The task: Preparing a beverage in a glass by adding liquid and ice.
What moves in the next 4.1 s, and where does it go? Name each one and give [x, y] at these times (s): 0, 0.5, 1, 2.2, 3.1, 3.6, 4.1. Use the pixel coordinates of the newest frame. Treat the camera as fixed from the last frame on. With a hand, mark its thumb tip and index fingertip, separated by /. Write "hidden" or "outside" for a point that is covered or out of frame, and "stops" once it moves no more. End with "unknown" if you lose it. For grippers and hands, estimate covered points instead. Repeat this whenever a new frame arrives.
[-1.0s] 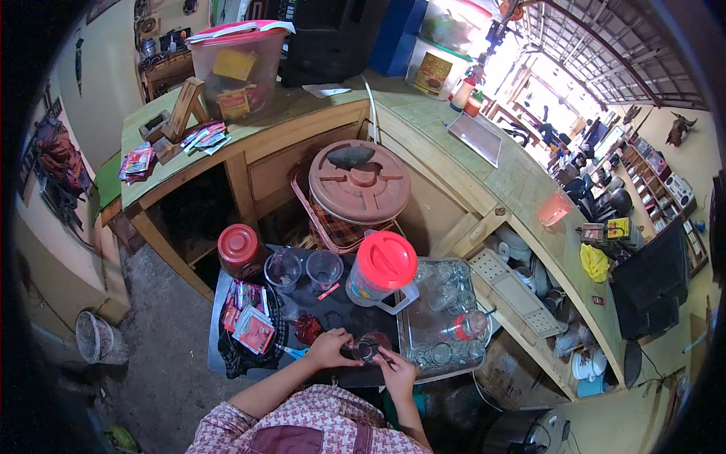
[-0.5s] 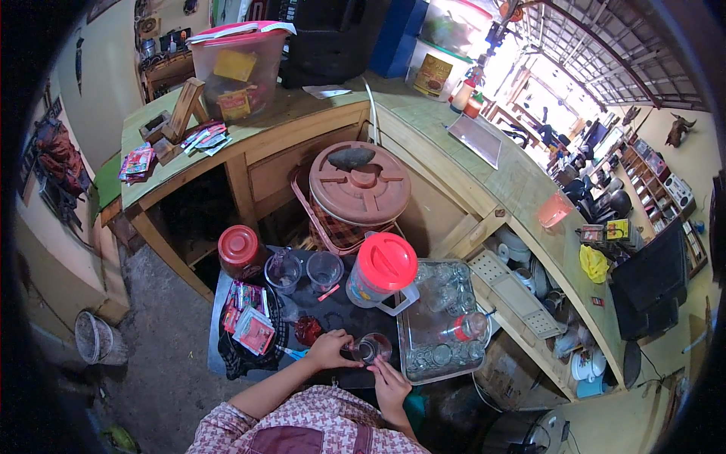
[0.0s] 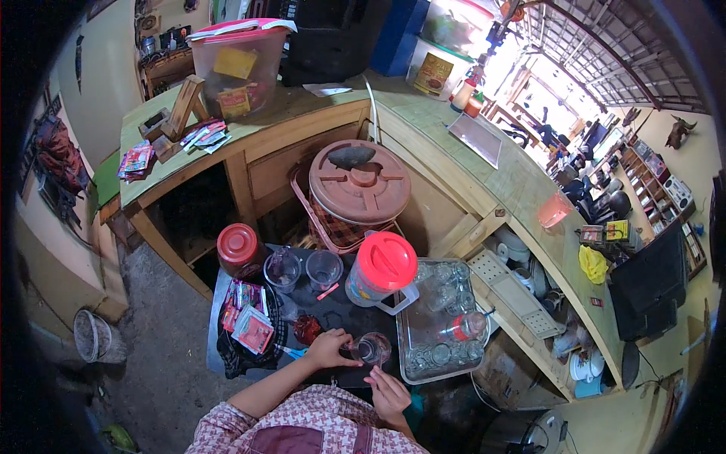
long metal spoon: [370, 360] [387, 349] [385, 347] [373, 344] [391, 345] [390, 346] [406, 351]
left hand: [360, 366]/[347, 348] [359, 366]/[348, 346] [359, 366]/[347, 345] [358, 364]/[347, 343] [357, 364]/[348, 337] [347, 363]/[336, 336] [321, 342]/[309, 334]
right hand: [372, 379]/[375, 371] [400, 339]/[404, 330] [405, 322]/[398, 334] [383, 333]/[381, 340] [406, 322]/[399, 329] [408, 321]/[398, 330] [441, 328]/[423, 342]

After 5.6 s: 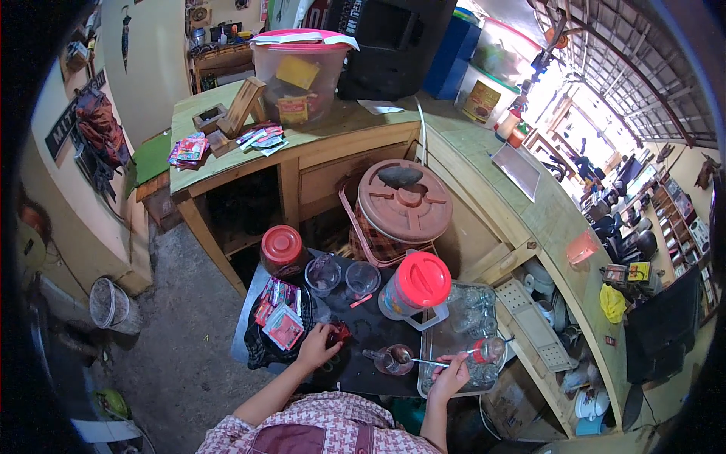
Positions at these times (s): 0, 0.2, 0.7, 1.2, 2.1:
long metal spoon: [423, 361] [425, 361] [408, 360] [383, 333] [373, 333]
left hand: [341, 345]/[334, 331] [344, 345]/[338, 330] [341, 343]/[336, 334] [349, 345]/[348, 323] [344, 337]/[345, 330]
right hand: [467, 353]/[444, 361] [470, 353]/[446, 361] [457, 350]/[436, 357] [415, 325]/[402, 329] [400, 319]/[389, 325]

